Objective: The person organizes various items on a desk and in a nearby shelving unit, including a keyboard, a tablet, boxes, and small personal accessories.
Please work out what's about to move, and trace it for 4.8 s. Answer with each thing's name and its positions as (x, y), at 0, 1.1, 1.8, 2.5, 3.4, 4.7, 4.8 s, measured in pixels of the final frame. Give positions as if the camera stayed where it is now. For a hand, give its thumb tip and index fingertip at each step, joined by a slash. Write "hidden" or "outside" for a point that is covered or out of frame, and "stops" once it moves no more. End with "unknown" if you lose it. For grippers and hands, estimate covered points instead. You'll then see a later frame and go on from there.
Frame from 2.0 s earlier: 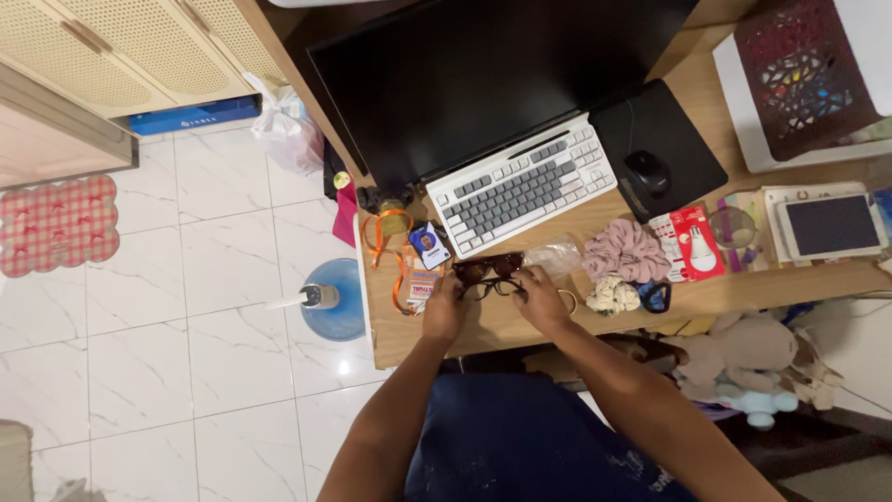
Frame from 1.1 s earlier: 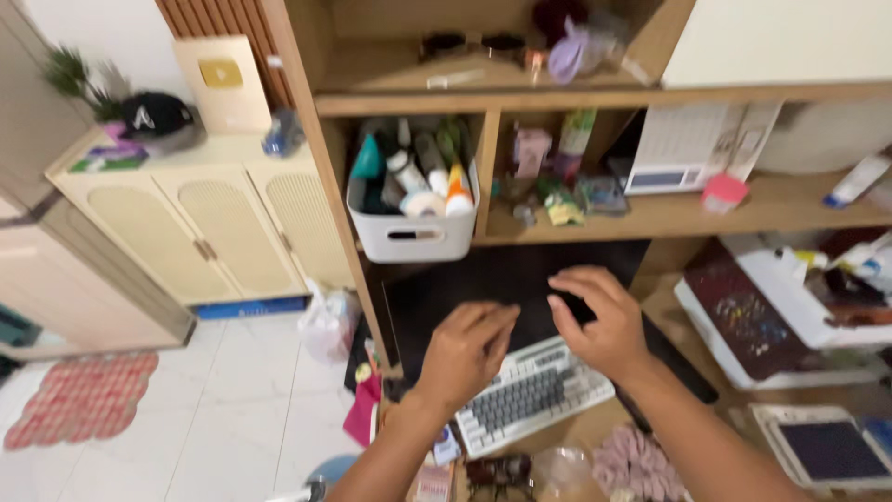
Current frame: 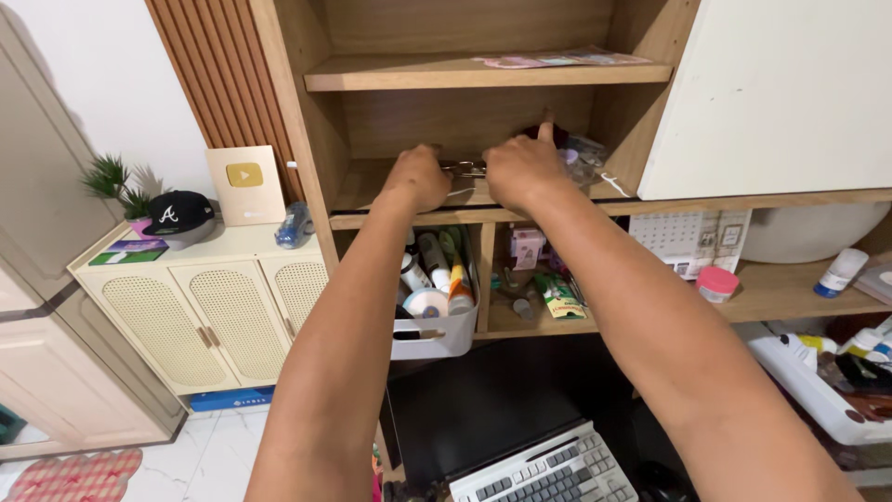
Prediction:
round metal-frame sunglasses: (466, 169) (522, 382) outside outside outside stops
clear plastic wrapper: hidden (526, 317) outside outside stops
purple hair claw clip: (569, 159) hidden hidden hidden hidden (548, 136) (549, 144)
left hand: (447, 174)/(440, 156) (498, 394)/(496, 354) outside outside outside (570, 162)/(559, 116) (571, 170)/(562, 121)
right hand: (508, 174)/(497, 170) (533, 385)/(541, 342) outside outside (566, 471)/(568, 452) (617, 155)/(622, 112) (616, 165)/(618, 123)

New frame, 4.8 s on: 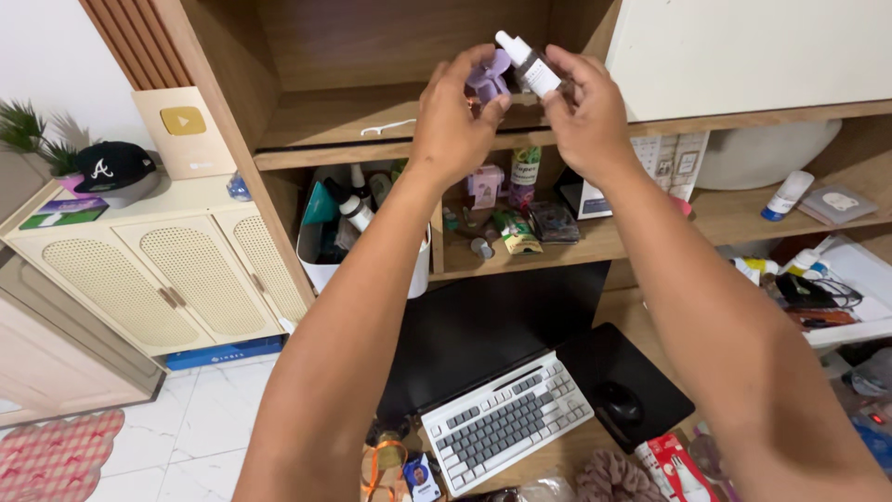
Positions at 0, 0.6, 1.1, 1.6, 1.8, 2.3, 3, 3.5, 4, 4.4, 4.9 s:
purple hair claw clip: (489, 77) (476, 356) (440, 491) outside outside outside hidden hidden hidden hidden outside
dropper bottle with white label: (530, 66) (510, 331) (519, 458) (532, 464) (538, 466) (542, 490) stops
maroon scrunchie: hidden hidden hidden hidden hidden hidden (503, 62) (503, 62) (500, 56) (519, 113) (527, 430)
left hand: (503, 102)/(490, 46) (497, 374)/(493, 338) outside/(446, 473) outside outside outside (478, 303)/(478, 282) (385, 119)/(385, 111) (412, 119)/(415, 114) (406, 105)/(417, 100) (495, 402)/(497, 392)
right hand: (549, 95)/(551, 49) (515, 342)/(508, 311) (520, 471)/(522, 449) (536, 482)/(542, 464) (539, 484)/(545, 466) (574, 452)/(572, 435) (565, 245)/(563, 222) (532, 70)/(531, 39) (511, 54)/(504, 34) (545, 111)/(545, 99) (536, 424)/(529, 420)

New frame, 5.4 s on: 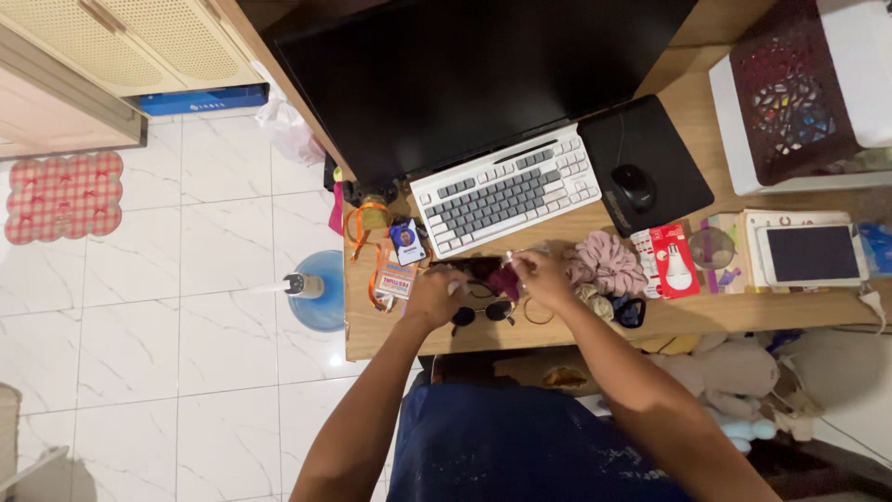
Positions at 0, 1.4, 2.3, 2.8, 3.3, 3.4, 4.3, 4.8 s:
maroon scrunchie: (503, 282) hidden hidden (510, 308) stops
white floss pick: hidden hidden hidden hidden hidden hidden (609, 29) (564, 150)
left hand: (464, 288)/(466, 281) outside outside outside outside outside (554, 66)/(554, 59) (550, 160)/(560, 143)
right hand: (514, 263)/(515, 257) outside outside outside outside outside outside outside

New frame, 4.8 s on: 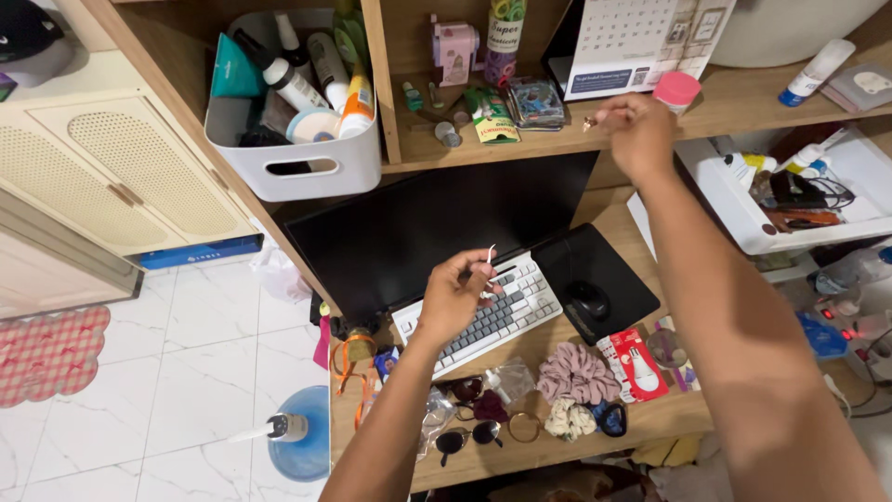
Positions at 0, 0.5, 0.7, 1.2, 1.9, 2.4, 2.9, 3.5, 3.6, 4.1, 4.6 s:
white floss pick: (489, 261) (482, 305) (471, 348) (481, 353) outside outside outside outside outside outside (350, 10)
white floss pick: outside outside outside outside outside outside outside outside outside outside (534, 9)
left hand: (488, 268)/(494, 254) (483, 313)/(484, 300) (474, 353)/(474, 346) (475, 345)/(476, 342) outside outside outside outside outside outside (411, 47)/(331, 41)
right hand: (604, 114)/(603, 113) (551, 263)/(543, 263) (527, 351)/(517, 349) (515, 330)/(510, 320) outside outside outside outside outside outside (536, 9)/(531, 14)

